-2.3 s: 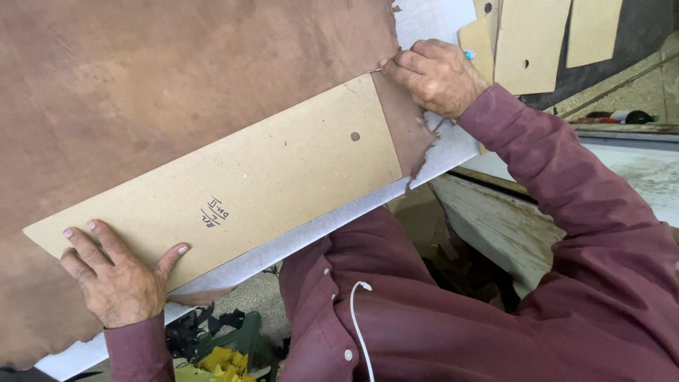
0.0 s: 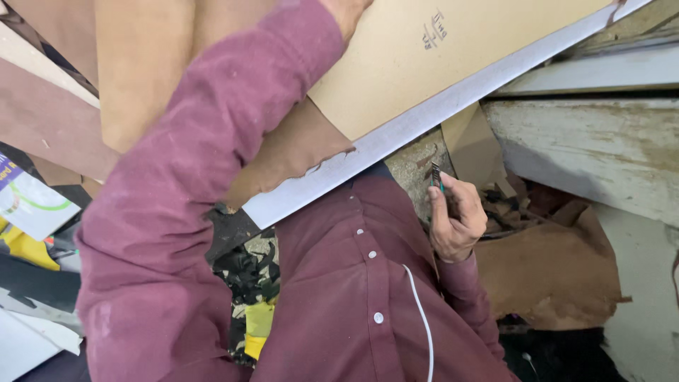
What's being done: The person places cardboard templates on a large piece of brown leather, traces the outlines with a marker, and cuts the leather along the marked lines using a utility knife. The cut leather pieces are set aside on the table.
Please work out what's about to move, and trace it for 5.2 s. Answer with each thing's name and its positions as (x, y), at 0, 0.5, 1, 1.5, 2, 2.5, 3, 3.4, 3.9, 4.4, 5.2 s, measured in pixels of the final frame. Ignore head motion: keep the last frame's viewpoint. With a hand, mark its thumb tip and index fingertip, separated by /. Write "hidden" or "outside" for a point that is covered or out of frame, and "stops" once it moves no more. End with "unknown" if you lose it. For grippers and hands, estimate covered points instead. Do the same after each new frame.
teal-handled utility knife: (438, 183) (461, 147) (503, 92) (482, 117) (504, 95) (545, 43) (560, 27) (541, 39) (516, 45) (519, 54) outside
long labeled cardboard template: hidden (431, 26) (398, 25) (407, 35) (403, 44) (398, 64) (400, 69) (385, 93) hidden outside hidden
large brown leather hide: (228, 32) (228, 32) (228, 32) (228, 32) (228, 32) (228, 32) (228, 32) (228, 32) (228, 32) (228, 32) outside
long cut leather panel: hidden hidden hidden (310, 3) (332, 2) (390, 8) outside (419, 25) hidden outside hidden
right hand: (430, 187)/(440, 171) (442, 139)/(449, 120) (486, 83)/(496, 61) (467, 104)/(478, 84) (492, 80)/(511, 60) (525, 37)/outside (529, 29)/outside (512, 36)/(540, 1) (499, 34)/(508, 16) (500, 39)/(507, 23) outside

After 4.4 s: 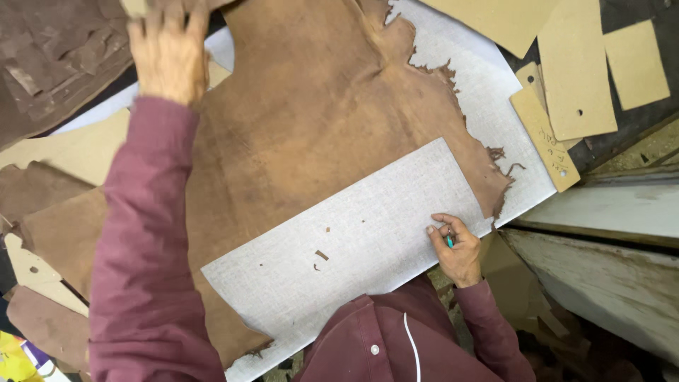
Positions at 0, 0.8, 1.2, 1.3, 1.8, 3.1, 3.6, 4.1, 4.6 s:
teal-handled utility knife: (449, 241) (466, 134) (554, 156) (544, 169) (555, 201) hidden hidden (475, 131) (493, 190)
large brown leather hide: (265, 143) (244, 170) (277, 207) (285, 220) (279, 241) hidden hidden (300, 232) (317, 220)
left hand: (215, 70)/(212, 29) (120, 326)/(105, 334) outside outside (165, 346)/(121, 364) unknown
right hand: (429, 229)/(434, 216) (451, 129)/(462, 130) (540, 152)/(544, 154) (532, 167)/(536, 168) (541, 198)/(548, 201) unknown

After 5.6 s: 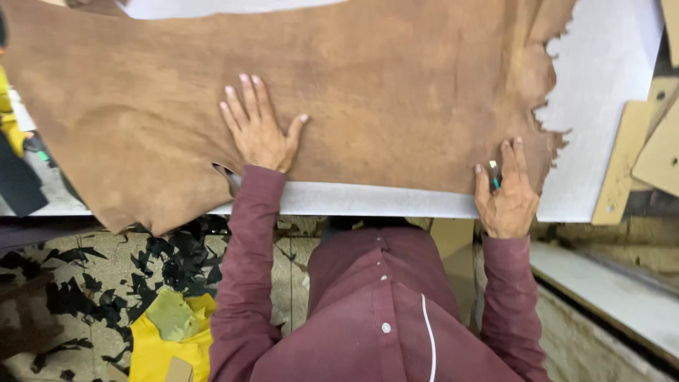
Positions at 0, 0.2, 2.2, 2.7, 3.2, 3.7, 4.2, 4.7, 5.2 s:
teal-handled utility knife: (495, 178) (500, 154) (461, 72) (574, 209) (497, 171) (490, 177) (491, 188) (479, 205) (617, 238)
large brown leather hide: (308, 106) (314, 90) (291, 101) stops
short cardboard template with hole: hidden hidden hidden (501, 108) (406, 130) (404, 137) (405, 144) (396, 157) (643, 137)
left hand: (305, 115)/(252, 78) (312, 127)/(264, 91) outside (216, 94)/(212, 80) (326, 173)/(318, 155) (335, 178)/(328, 160) (330, 180)/(329, 169) (323, 192)/(319, 182) (326, 192)/(322, 176)
right hand: (482, 167)/(506, 142) (476, 149)/(512, 122) outside/(500, 13) (591, 174)/(575, 172) (483, 156)/(475, 160) (477, 166)/(473, 163) (475, 174)/(473, 171) (464, 197)/(463, 200) (631, 212)/(622, 222)

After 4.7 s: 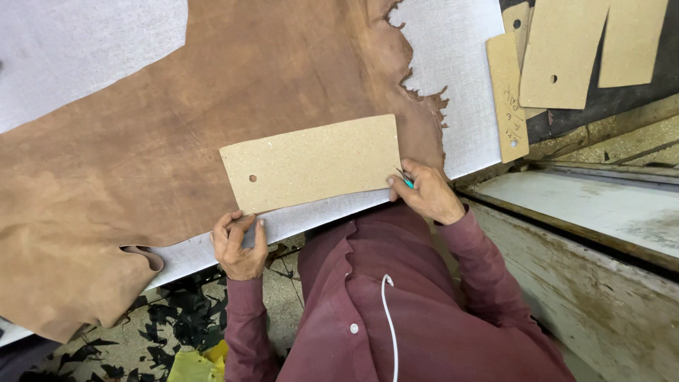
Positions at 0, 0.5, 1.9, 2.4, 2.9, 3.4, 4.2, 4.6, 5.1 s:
teal-handled utility knife: (407, 180) (537, 166) (425, 193) (423, 194) (418, 142) (410, 146) (285, 145) (281, 140) (413, 117)
short cardboard template with hole: (313, 164) (523, 63) (322, 159) (321, 160) (315, 158) (313, 161) (346, 149) (351, 153) (321, 169)
left hand: (259, 223)/(250, 216) (260, 222)/(249, 210) (261, 218)/(255, 212) (258, 221)/(253, 218) (382, 184)/(375, 146) (391, 174)/(392, 126) (348, 188)/(313, 156) (348, 193)/(322, 171) (334, 207)/(298, 170)
right hand: (391, 178)/(392, 180) (540, 137)/(537, 149) (413, 179)/(415, 165) (411, 179)/(413, 165) (414, 141)/(420, 128) (420, 162)/(416, 143) (302, 149)/(287, 139) (267, 158)/(247, 145) (380, 122)/(369, 113)

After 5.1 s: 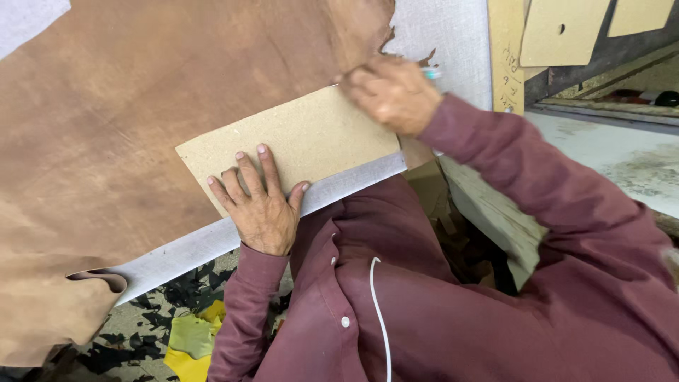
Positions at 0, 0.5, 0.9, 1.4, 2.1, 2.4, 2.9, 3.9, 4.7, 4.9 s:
teal-handled utility knife: (393, 76) (437, 76) (262, 190) (340, 174) (437, 154) (434, 86) (448, 48) (403, 148) (513, 63) (535, 61)
large brown leather hide: (143, 122) (143, 122) (143, 122) (143, 122) (126, 106) (143, 93) (142, 110) (115, 137) stops
short cardboard template with hole: (289, 143) (299, 142) (260, 179) (261, 179) (297, 154) (302, 140) (297, 138) (292, 145) (365, 16) (359, 31)
left hand: (308, 184)/(262, 148) (275, 197)/(251, 150) (251, 114)/(285, 91) (308, 109)/(328, 67) (312, 119)/(329, 87) (340, 144)/(352, 83) (333, 149)/(351, 79) (300, 184)/(252, 147) (337, 377)/(371, 336) (258, 231)/(258, 208)
right hand: (353, 83)/(339, 74) (442, 79)/(436, 68) (262, 189)/(259, 175) (238, 180)/(230, 164) (423, 133)/(445, 124) (426, 75)/(437, 78) (435, 62)/(445, 33) (384, 134)/(399, 104) (513, 18)/(514, 35) (519, 50)/(531, 42)

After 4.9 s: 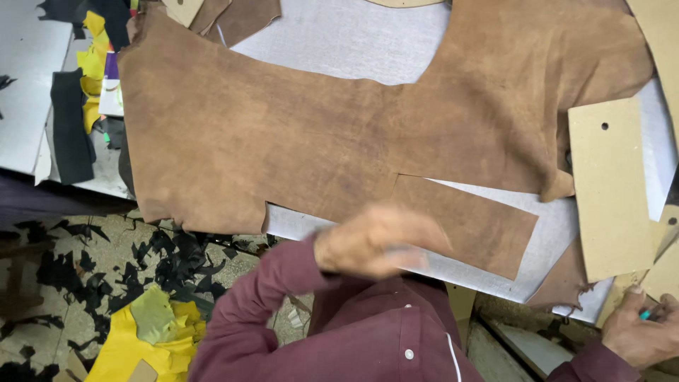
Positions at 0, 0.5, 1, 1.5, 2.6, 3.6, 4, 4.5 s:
teal-handled utility knife: (645, 314) (477, 305) (404, 274) (532, 260) (518, 274) outside (545, 285) (623, 217)
short cardboard template with hole: (612, 189) (612, 189) (612, 189) (612, 189) (612, 189) (612, 189) (612, 189) (642, 183)
short rectangular cut leather panel: (472, 225) (472, 225) (472, 225) (472, 225) (479, 229) outside hidden hidden
darker brown leather panel: (251, 19) (225, 11) (412, 252) (477, 235) (444, 187) outside hidden hidden
left hand: (428, 255)/(445, 242) (273, 16)/outside (368, 254)/(357, 233) (398, 198)/(405, 175) (435, 221)/(466, 175) outside (337, 34)/(328, 2) (385, 241)/(369, 188)
right hand: (633, 297)/(646, 298) (478, 284)/(498, 280) (392, 262)/(423, 237) (516, 251)/(531, 245) (509, 262)/(516, 238) outside (541, 271)/(562, 263) (572, 211)/(650, 208)

